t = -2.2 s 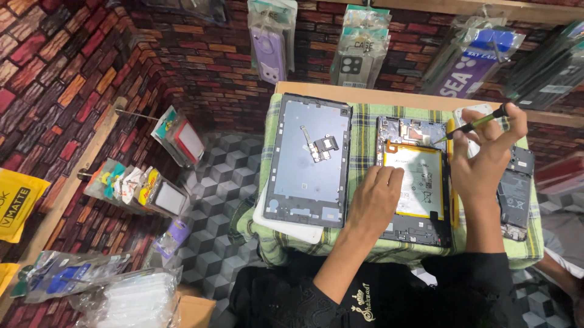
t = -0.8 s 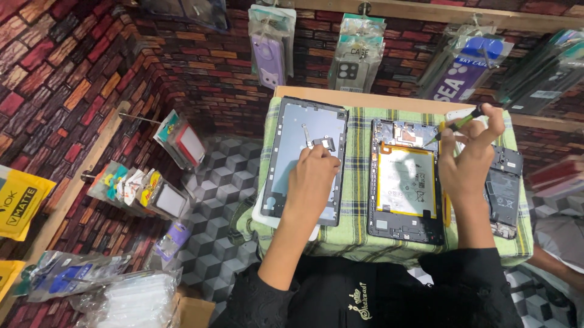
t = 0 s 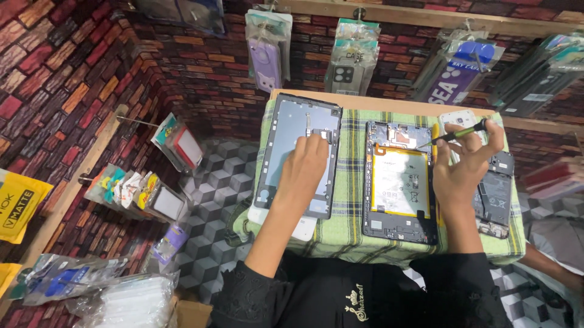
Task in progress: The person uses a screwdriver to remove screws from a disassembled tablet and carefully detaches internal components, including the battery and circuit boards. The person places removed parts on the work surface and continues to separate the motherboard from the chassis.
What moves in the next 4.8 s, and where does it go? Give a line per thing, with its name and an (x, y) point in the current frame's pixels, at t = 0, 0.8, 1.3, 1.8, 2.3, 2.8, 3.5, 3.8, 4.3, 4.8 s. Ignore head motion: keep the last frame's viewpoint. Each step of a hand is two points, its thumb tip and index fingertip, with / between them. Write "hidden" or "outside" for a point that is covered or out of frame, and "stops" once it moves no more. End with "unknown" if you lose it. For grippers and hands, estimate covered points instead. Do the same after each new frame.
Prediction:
green and black precision screwdriver: (453, 136) (449, 131) (452, 138) (446, 142) (443, 143) (445, 142) (445, 145) (442, 143) (446, 134) (453, 139)
left hand: (317, 156)/(321, 150) (418, 166)/(422, 156) (391, 151)/(394, 146) (373, 145)/(370, 130) (375, 146)/(372, 134) (384, 150)/(381, 136) (392, 154)/(387, 143) (392, 156)/(389, 145) stops
right hand: (442, 140)/(484, 126) (444, 134)/(480, 115) (441, 142)/(482, 130) (441, 145)/(479, 132) (439, 144)/(477, 134) (436, 150)/(476, 138) (432, 146)/(476, 137) (429, 143)/(469, 133) (430, 135)/(478, 116) (436, 137)/(486, 125)

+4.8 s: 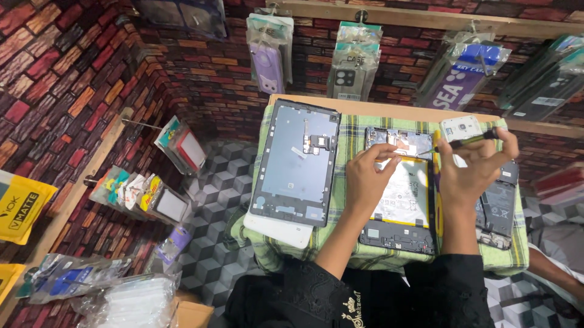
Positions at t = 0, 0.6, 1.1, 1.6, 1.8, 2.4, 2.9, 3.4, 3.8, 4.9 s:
green and black precision screwdriver: (458, 143) (456, 151) (457, 152) (457, 153) (455, 146) (442, 146) (444, 146) (445, 146) (435, 143) (443, 145)
right hand: (441, 140)/(493, 130) (442, 155)/(503, 145) (443, 155)/(503, 147) (443, 156)/(500, 146) (439, 149)/(489, 142) (432, 148)/(473, 139) (432, 149)/(473, 139) (433, 148)/(473, 139) (427, 144)/(459, 132) (429, 146)/(472, 136)

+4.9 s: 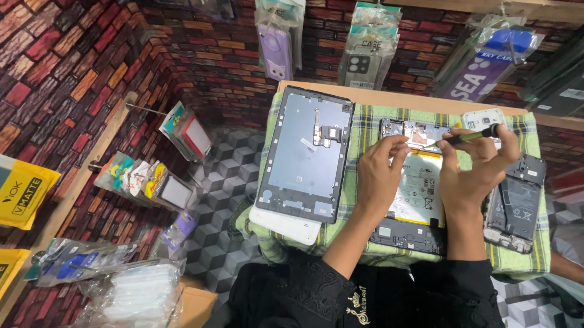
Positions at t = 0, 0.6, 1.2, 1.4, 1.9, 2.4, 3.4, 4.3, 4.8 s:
green and black precision screwdriver: (460, 138) (459, 137) (471, 143) (476, 146) (480, 143) (467, 142) (495, 145) (493, 145) (483, 146)
left hand: (407, 149)/(404, 140) (407, 148)/(405, 141) (406, 147)/(406, 141) (413, 155)/(411, 140) (408, 165)/(411, 154) (310, 184)/(315, 175) (325, 183)/(326, 173) (428, 175)/(417, 168) (407, 173)/(406, 171)
right hand: (444, 139)/(493, 130) (452, 143)/(490, 133) (466, 145)/(510, 144) (470, 149)/(527, 145) (472, 146)/(529, 142) (458, 145)/(508, 140) (491, 148)/(549, 156) (487, 151)/(546, 155) (477, 149)/(534, 151)

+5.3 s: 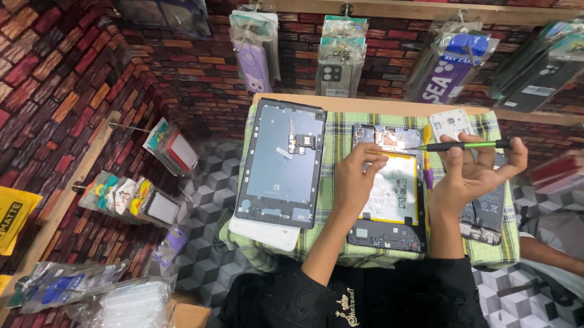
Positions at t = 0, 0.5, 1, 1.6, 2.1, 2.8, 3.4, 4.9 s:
green and black precision screwdriver: (458, 146) (435, 150) (437, 152) (436, 152) (453, 142) (414, 116) stops
left hand: (383, 162)/(379, 150) (380, 157)/(375, 146) (383, 156)/(377, 145) (380, 154)/(373, 135) (376, 151)/(364, 132) (379, 152)/(366, 133) (380, 152)/(368, 133) (404, 183)/(397, 180)
right hand: (451, 147)/(509, 146) (430, 152)/(477, 146) (432, 152)/(480, 149) (433, 153)/(478, 152) (445, 144)/(493, 143) (412, 120)/(439, 105) (413, 120)/(441, 105) (415, 121)/(446, 103)

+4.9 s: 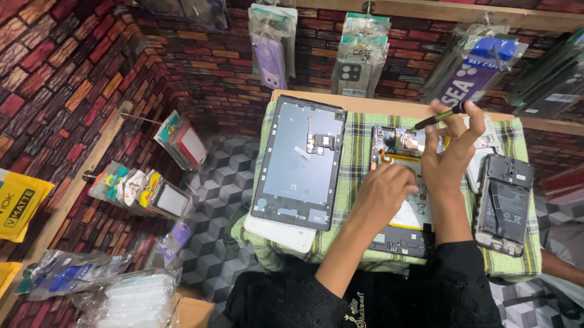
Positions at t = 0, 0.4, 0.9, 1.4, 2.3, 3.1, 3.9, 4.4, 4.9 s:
left hand: (415, 188)/(408, 184) (398, 169)/(391, 167) (397, 169)/(391, 161) (313, 195)/(309, 186) (321, 192)/(318, 188) (403, 164)/(391, 162) (397, 162)/(389, 158) (399, 162)/(390, 158) (394, 161)/(386, 158)
right hand: (431, 125)/(465, 108) (422, 124)/(466, 109) (428, 125)/(464, 112) (422, 124)/(472, 108) (428, 128)/(456, 117) (423, 128)/(457, 113) (416, 123)/(461, 109) (431, 123)/(462, 111) (421, 127)/(465, 111)

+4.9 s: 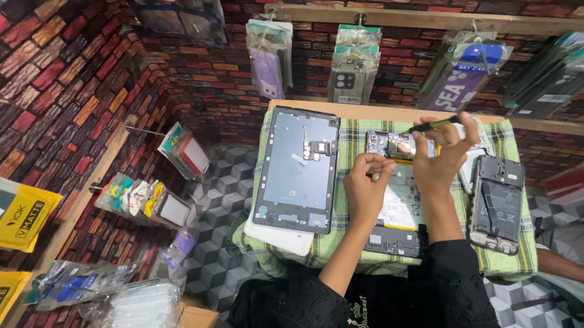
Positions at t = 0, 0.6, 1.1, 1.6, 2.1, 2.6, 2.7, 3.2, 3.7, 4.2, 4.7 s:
green and black precision screwdriver: (429, 126) (435, 139) (436, 139) (439, 140) (440, 140) (442, 140) (442, 140) (441, 140) (455, 135) (480, 131) (475, 130)
left hand: (393, 165)/(384, 162) (385, 158)/(375, 157) (385, 157)/(375, 156) (387, 158)/(377, 154) (387, 157)/(376, 152) (385, 156)/(377, 147) (386, 157)/(377, 147) (384, 158)/(378, 148) (382, 157)/(378, 147) (389, 160)/(385, 152) (390, 160)/(386, 153)
right hand: (418, 131)/(459, 114) (420, 145)/(484, 125) (419, 146)/(480, 126) (420, 147)/(486, 128) (424, 148)/(488, 128) (424, 147)/(490, 128) (423, 147)/(490, 127) (423, 148)/(490, 129) (437, 141)/(495, 132) (474, 143)/(516, 125) (465, 142)/(507, 122)

